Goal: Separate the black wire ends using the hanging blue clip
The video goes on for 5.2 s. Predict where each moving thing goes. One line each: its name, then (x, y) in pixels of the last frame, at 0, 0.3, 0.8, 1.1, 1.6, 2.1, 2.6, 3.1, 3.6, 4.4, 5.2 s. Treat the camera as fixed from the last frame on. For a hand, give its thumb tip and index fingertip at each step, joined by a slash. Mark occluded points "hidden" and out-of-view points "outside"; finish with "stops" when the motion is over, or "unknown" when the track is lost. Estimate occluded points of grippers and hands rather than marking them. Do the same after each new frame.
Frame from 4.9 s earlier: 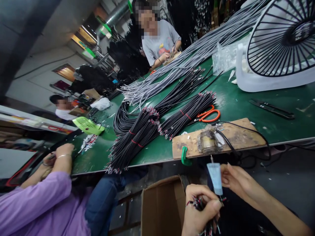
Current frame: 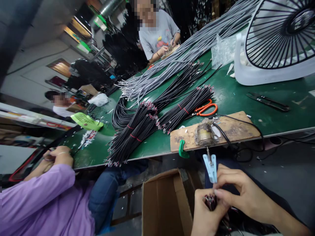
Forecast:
bundle of black wires: (215, 207) (211, 210) (211, 211) (214, 211) (211, 210) (209, 213) (204, 205) (205, 204) (216, 214) (215, 217) (216, 216)
left hand: (223, 198)/(214, 198) (215, 194)/(218, 204) (217, 196)/(218, 198) (223, 197)/(221, 199) (215, 194)/(215, 198) (216, 195)/(217, 198) (214, 190)/(215, 193) (217, 190)/(218, 195) (223, 196)/(216, 199) (215, 195)/(221, 205) (221, 205)/(216, 208)
right hand: (213, 191)/(216, 197) (217, 185)/(220, 194) (219, 190)/(218, 188) (217, 189)/(219, 195) (218, 188)/(220, 196) (220, 191)/(218, 192) (208, 157)/(208, 170) (223, 156)/(215, 165) (213, 193)/(214, 198) (221, 195)/(212, 194) (218, 193)/(223, 204)

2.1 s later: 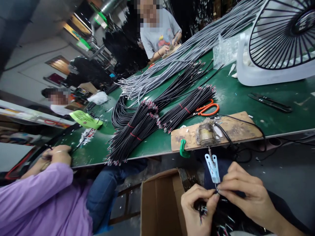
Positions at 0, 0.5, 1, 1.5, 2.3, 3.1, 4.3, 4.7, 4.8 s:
bundle of black wires: (211, 212) (205, 205) (207, 204) (217, 213) (216, 217) (216, 216) (212, 218) (211, 215) (210, 214)
left hand: (217, 195)/(218, 198) (216, 190)/(217, 193) (219, 190)/(220, 195) (224, 196)/(217, 199) (216, 195)/(221, 205) (222, 205)/(216, 208) (211, 195)/(215, 205) unknown
right hand: (221, 191)/(219, 192) (210, 156)/(209, 170) (224, 156)/(216, 165) (215, 193)/(215, 198) (222, 195)/(213, 193) (219, 193)/(224, 203) (219, 191)/(217, 193) (218, 194)/(222, 200) (218, 184)/(221, 193)

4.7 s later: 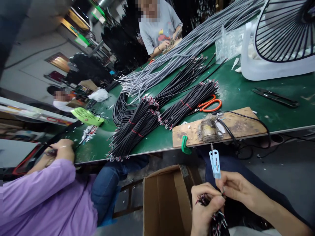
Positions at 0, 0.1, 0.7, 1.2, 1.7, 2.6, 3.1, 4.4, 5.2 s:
bundle of black wires: (213, 210) (212, 209) (207, 194) (208, 202) (212, 205) (219, 208) (214, 209) (204, 194) (215, 208)
right hand: (220, 189)/(224, 196) (220, 180)/(223, 188) (214, 155)/(214, 170) (219, 166)/(220, 174) (213, 174)/(219, 183) (219, 185)/(219, 190) (216, 181)/(215, 185) (221, 150)/(207, 164) (211, 190)/(211, 192)

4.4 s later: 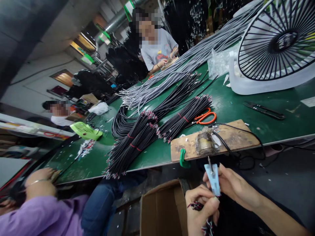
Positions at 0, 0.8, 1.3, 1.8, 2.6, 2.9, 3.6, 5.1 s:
bundle of black wires: (204, 214) (217, 231) (213, 232) (214, 232) (204, 224) (205, 215) (216, 228) (216, 231)
left hand: (214, 200)/(212, 197) (226, 208)/(219, 212) (214, 204)/(222, 210) unknown
right hand: (217, 164)/(205, 179) (211, 209)/(212, 210) (216, 195)/(217, 202) (215, 197)/(216, 201) (213, 167)/(204, 178) (210, 166)/(208, 181) (216, 189)/(218, 196) (220, 198)/(218, 205)

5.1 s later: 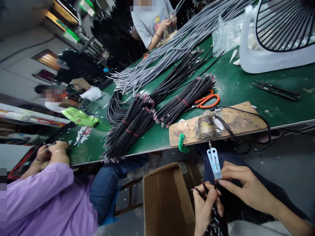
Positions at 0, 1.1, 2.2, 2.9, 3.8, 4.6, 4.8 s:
bundle of black wires: (213, 207) (213, 208) (210, 207) (203, 195) (216, 203) (217, 208) (215, 207)
right hand: (219, 180)/(217, 186) (217, 184)/(217, 187) (221, 184)/(223, 192) (213, 152)/(212, 167) (211, 189)/(210, 193) (215, 179)/(220, 189) (218, 182)/(220, 191)

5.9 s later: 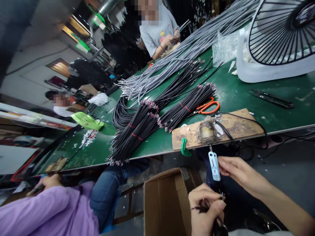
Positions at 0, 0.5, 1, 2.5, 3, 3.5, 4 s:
bundle of black wires: (210, 212) (204, 195) (214, 205) (204, 205) (204, 194) (217, 206) (218, 205)
left hand: (221, 202)/(221, 200) (219, 186)/(219, 187) (219, 189)/(218, 196) (217, 195)/(217, 194) (217, 186)/(216, 185) (221, 187)/(219, 192) (216, 196)/(216, 196)
right hand: (218, 163)/(217, 174) (215, 152)/(207, 164) (221, 173)/(222, 180) (217, 155)/(207, 163) (218, 149)/(208, 163) (214, 186)/(215, 188) (225, 197)/(217, 189)

